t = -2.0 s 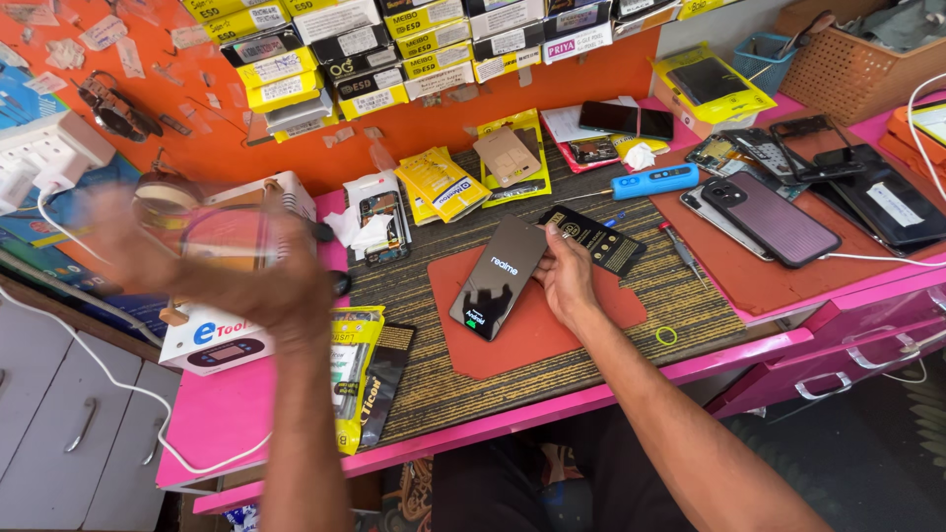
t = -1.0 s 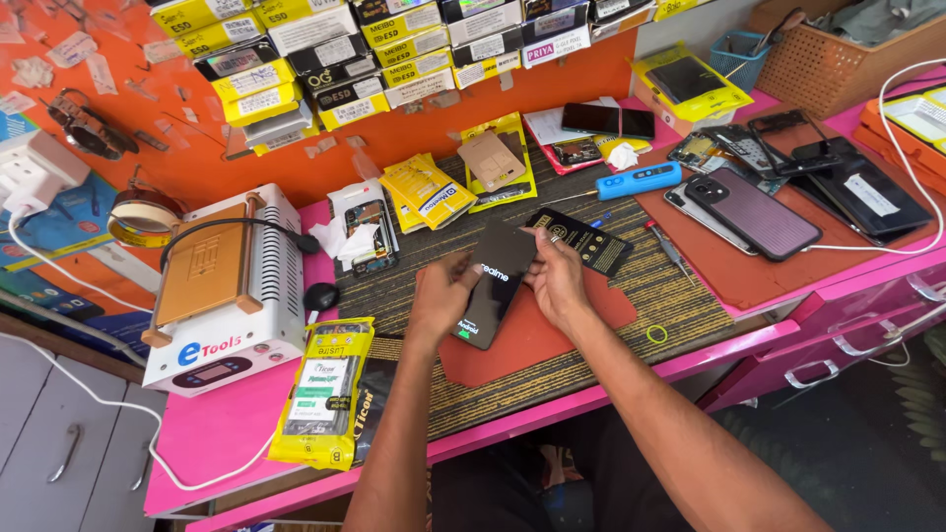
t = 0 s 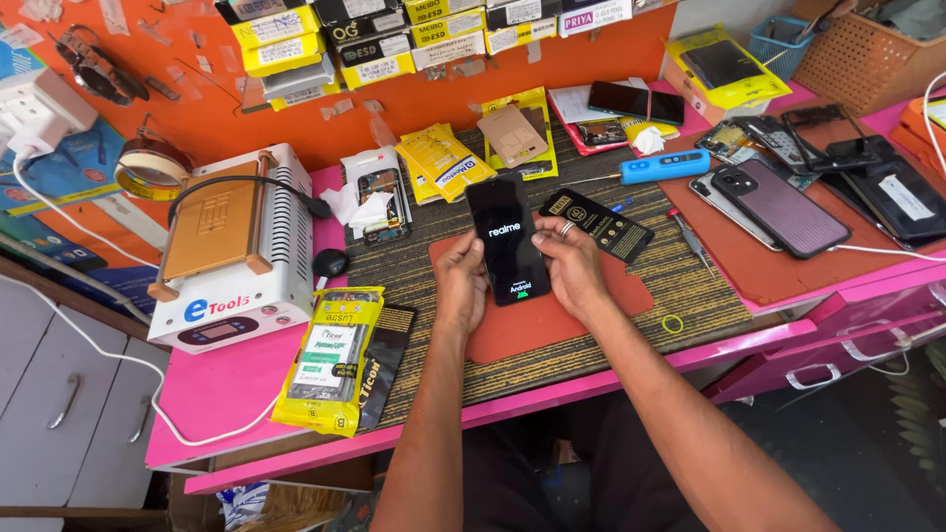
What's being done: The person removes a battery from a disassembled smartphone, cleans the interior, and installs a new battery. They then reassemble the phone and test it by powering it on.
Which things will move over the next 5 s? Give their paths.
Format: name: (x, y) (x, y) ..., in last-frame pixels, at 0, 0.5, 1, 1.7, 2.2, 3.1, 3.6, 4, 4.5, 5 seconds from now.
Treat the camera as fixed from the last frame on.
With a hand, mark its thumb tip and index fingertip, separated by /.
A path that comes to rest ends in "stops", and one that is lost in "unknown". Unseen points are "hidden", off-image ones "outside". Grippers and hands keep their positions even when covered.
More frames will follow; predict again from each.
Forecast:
black Realme smartphone with open back: (507, 239) (521, 233) (507, 233) (511, 217) (499, 214) (501, 225) (510, 229) stops
left hand: (480, 241)/(491, 221) (512, 298)/(496, 216) (483, 246)/(495, 228) (484, 230)/(492, 215) (505, 231)/(472, 205) (514, 253)/(498, 216) (522, 249)/(506, 214) (528, 251)/(507, 216) (526, 249)/(510, 224) (522, 250)/(509, 227)
right hand: (536, 239)/(532, 225) (546, 232)/(545, 220) (541, 228)/(533, 217) (539, 219)/(532, 206) (537, 217)/(525, 211) (522, 237)/(522, 223) (528, 239)/(524, 226) (527, 237)/(527, 230) (531, 239)/(526, 228) (534, 241)/(527, 231)

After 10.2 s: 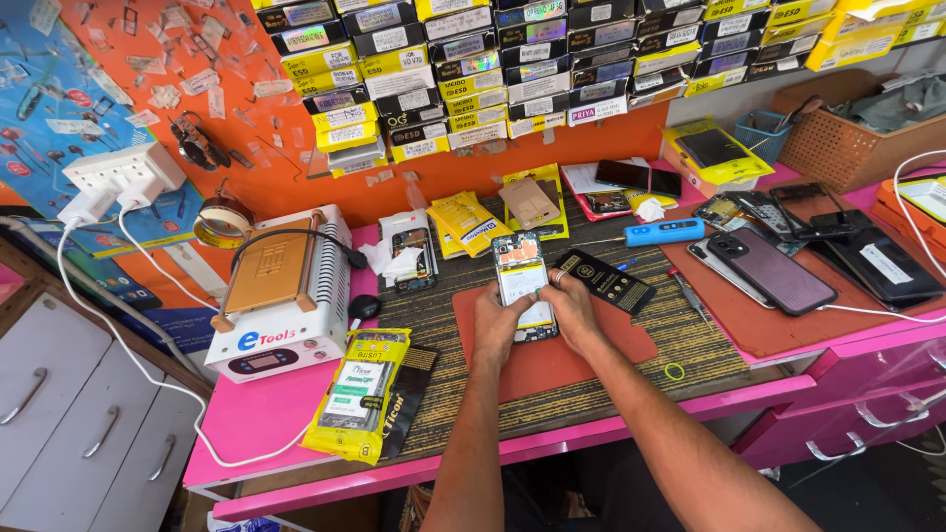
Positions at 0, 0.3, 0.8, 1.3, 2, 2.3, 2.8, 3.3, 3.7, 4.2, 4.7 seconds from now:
left hand: (534, 297)/(526, 281) (534, 297)/(525, 281) (534, 297)/(526, 281) (527, 296)/(521, 280) (532, 299)/(511, 260) (530, 304)/(500, 264) (510, 294)/(507, 266) (517, 326)/(515, 262) (507, 282)/(519, 269) stops
right hand: (542, 291)/(532, 282) (542, 292)/(532, 283) (542, 291)/(532, 283) (543, 292)/(532, 282) (556, 267)/(536, 266) (561, 275)/(544, 269) (542, 296)/(537, 264) (558, 267)/(549, 260) (556, 270)/(544, 262) stops

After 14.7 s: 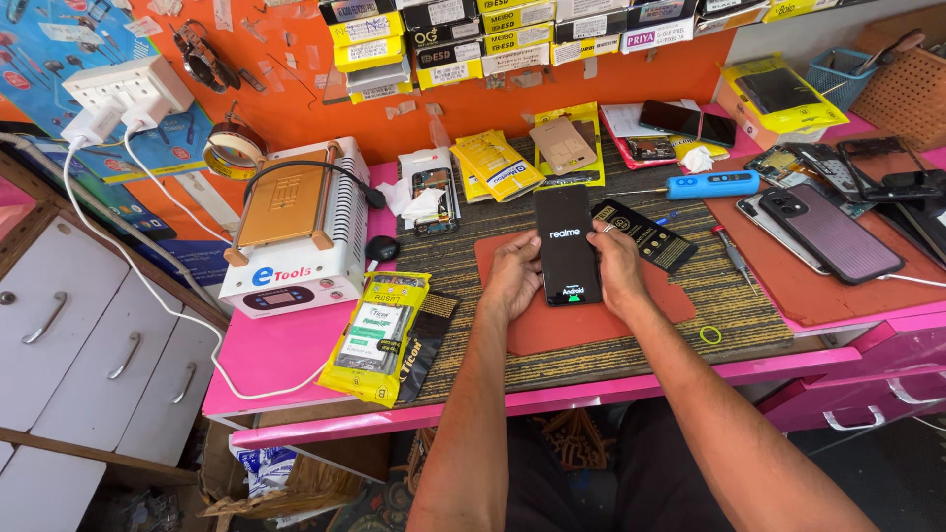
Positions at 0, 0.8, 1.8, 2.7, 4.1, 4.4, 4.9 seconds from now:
right hand: (593, 234)/(583, 223) (597, 251)/(577, 225) (592, 241)/(579, 223) (593, 254)/(576, 225) (588, 242)/(576, 227) stops

